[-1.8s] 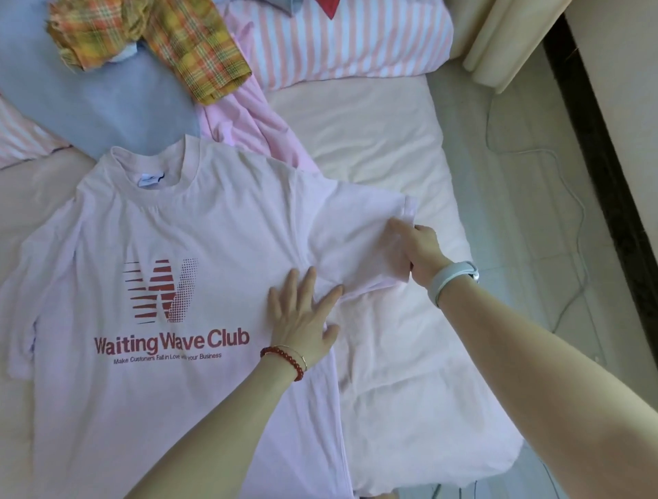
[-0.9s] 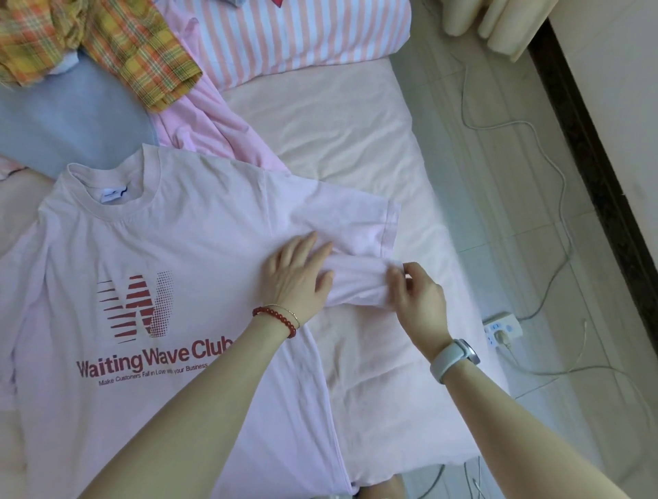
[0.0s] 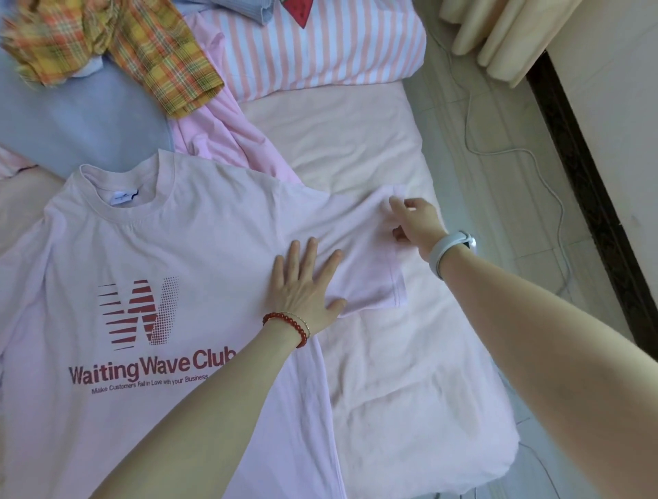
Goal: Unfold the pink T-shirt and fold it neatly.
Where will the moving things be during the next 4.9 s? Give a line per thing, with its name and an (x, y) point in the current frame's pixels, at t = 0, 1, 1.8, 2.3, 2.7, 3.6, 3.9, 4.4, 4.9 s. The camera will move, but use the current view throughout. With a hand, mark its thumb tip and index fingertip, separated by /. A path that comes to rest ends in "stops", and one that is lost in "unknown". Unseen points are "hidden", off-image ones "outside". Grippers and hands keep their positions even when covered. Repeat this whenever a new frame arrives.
pale pink T-shirt with red print: (170, 324) (147, 360) (178, 341) (112, 351) (70, 355) (42, 371) (7, 385) (103, 364) (154, 326)
left hand: (341, 296)/(336, 245) (154, 284)/(175, 288) outside outside outside outside outside (46, 441)/(66, 398) (63, 348)/(71, 320)
right hand: (389, 197)/(390, 209) (233, 386)/(235, 353) (63, 379)/(58, 352) (39, 376)/(28, 344) (24, 324)/(39, 324) outside outside (92, 321)/(77, 318) (103, 335)/(114, 315)

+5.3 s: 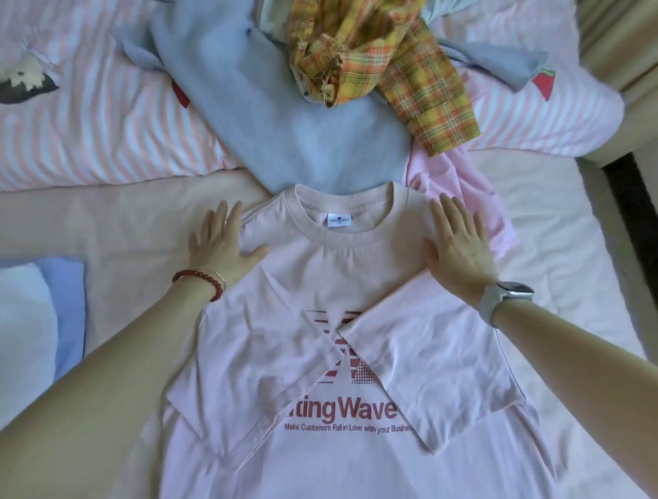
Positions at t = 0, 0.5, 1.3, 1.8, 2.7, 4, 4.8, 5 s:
pale pink T-shirt with red print: (344, 360) (347, 344) outside outside outside (360, 414) (344, 390) (345, 387)
left hand: (266, 242)/(237, 201) (265, 209)/(257, 221) outside (256, 494)/(256, 453) (221, 372)/(204, 367) (159, 449)/(186, 420) (186, 312)/(177, 303) (193, 292)/(189, 295)
right hand: (429, 241)/(436, 210) (429, 208)/(439, 204) outside outside/(451, 471) (481, 379)/(491, 373) (562, 472)/(527, 440) (343, 404)/(344, 358) (346, 365)/(354, 323)

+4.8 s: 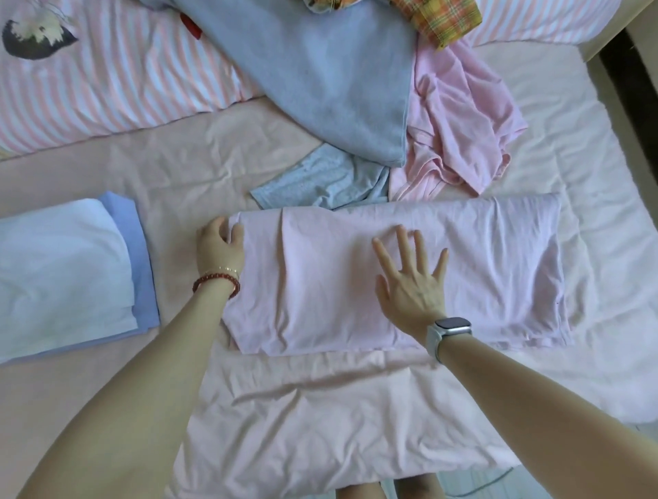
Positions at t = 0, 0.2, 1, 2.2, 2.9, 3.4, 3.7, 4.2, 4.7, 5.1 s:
pale pink T-shirt with red print: (380, 278) (382, 276) (385, 273) (410, 270) (314, 281) (305, 285) (305, 283) (307, 283) (260, 311) outside
left hand: (235, 222)/(224, 220) (236, 209)/(232, 215) (298, 268)/(291, 238) (483, 304)/(469, 283) (222, 260)/(252, 273) (227, 284)/(211, 264) (284, 291)/(276, 261) (233, 261)/(237, 268) (176, 291)/(173, 294) outside
right hand: (382, 281)/(378, 246) (380, 252)/(383, 215) (424, 252)/(424, 220) (547, 265)/(563, 270) (271, 281)/(268, 263) (332, 263)/(330, 233) (318, 258)/(322, 230) (371, 265)/(386, 250) (333, 285)/(331, 273) (62, 260)/(53, 249)

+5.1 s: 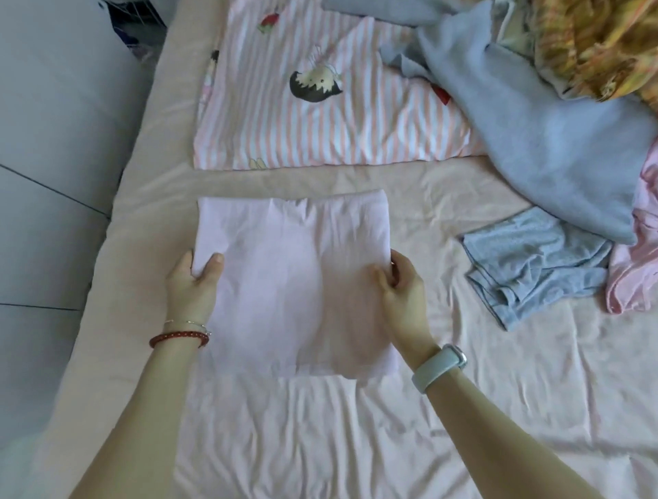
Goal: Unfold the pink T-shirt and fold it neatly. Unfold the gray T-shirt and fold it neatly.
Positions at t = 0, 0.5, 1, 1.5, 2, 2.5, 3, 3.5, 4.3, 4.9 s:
pale pink T-shirt with red print: (295, 285) (288, 270) (276, 264) stops
gray T-shirt with dog print: (533, 262) (533, 262) (533, 262) (533, 262) (623, 276) (637, 432) (654, 464) (655, 443) outside hidden
left hand: (219, 252)/(220, 256) (278, 271)/(266, 241) (302, 304)/(295, 285) (537, 341)/(536, 305) (638, 280)/(597, 281) (619, 429)/(596, 425) (612, 354)/(605, 358) (534, 371)/(500, 336) outside unknown
right hand: (375, 268)/(373, 258) (304, 276)/(302, 245) (375, 319)/(377, 295) (645, 385)/(634, 362) outside outside outside outside outside unknown

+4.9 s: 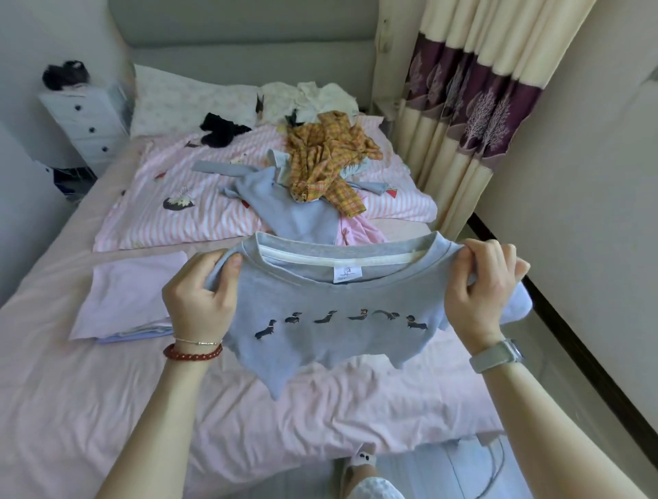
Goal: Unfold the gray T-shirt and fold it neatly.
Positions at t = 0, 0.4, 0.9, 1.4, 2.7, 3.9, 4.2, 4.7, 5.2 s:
gray T-shirt with dog print: (344, 314) (336, 299) (325, 311) (324, 316) (341, 328) (333, 338) (327, 339) (321, 338) (311, 330)
left hand: (228, 251)/(230, 271) (265, 215)/(261, 218) (272, 314)/(261, 312) (270, 363)/(271, 371) (369, 276)/(367, 263) (321, 300)/(320, 301) (266, 324)/(257, 328) (255, 317)/(254, 320) (259, 315)/(258, 319)
right hand: (472, 248)/(458, 251) (411, 208)/(406, 213) (379, 303)/(381, 295) (385, 345)/(385, 350) (397, 279)/(400, 281) (343, 305)/(342, 296) (332, 311)/(332, 303) (295, 323)/(290, 316) (250, 296)/(245, 291)

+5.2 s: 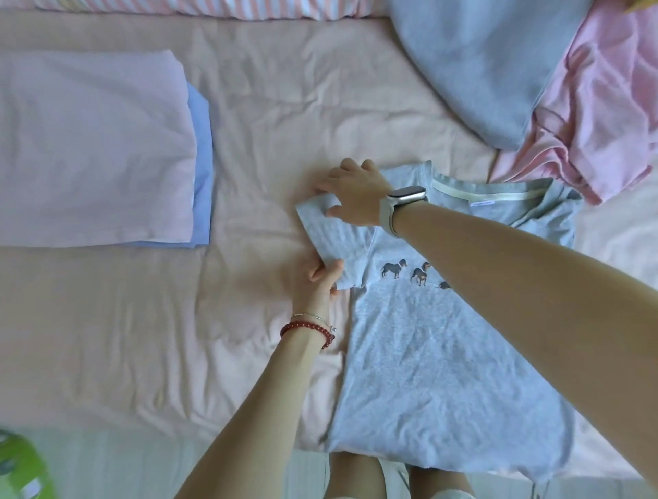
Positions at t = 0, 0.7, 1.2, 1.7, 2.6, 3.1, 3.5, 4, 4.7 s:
gray T-shirt with dog print: (447, 319) (466, 330) (468, 327) (482, 334) (454, 398) (458, 406) (495, 327) (481, 321) (471, 322)
left hand: (346, 262)/(341, 263) (398, 269)/(399, 249) (414, 200)/(392, 155) (436, 192)/(431, 175) (408, 469)/(394, 458) (384, 337)/(365, 330) (417, 210)/(406, 184) (403, 330)/(392, 353) (429, 382)/(441, 331)
right hand: (325, 201)/(315, 182) (468, 259)/(448, 236) (550, 208)/(552, 175) (552, 214)/(559, 210) outside/(515, 486) (545, 360)/(547, 356) (632, 262)/(650, 228) (559, 371)/(572, 389) (574, 373)/(590, 363)

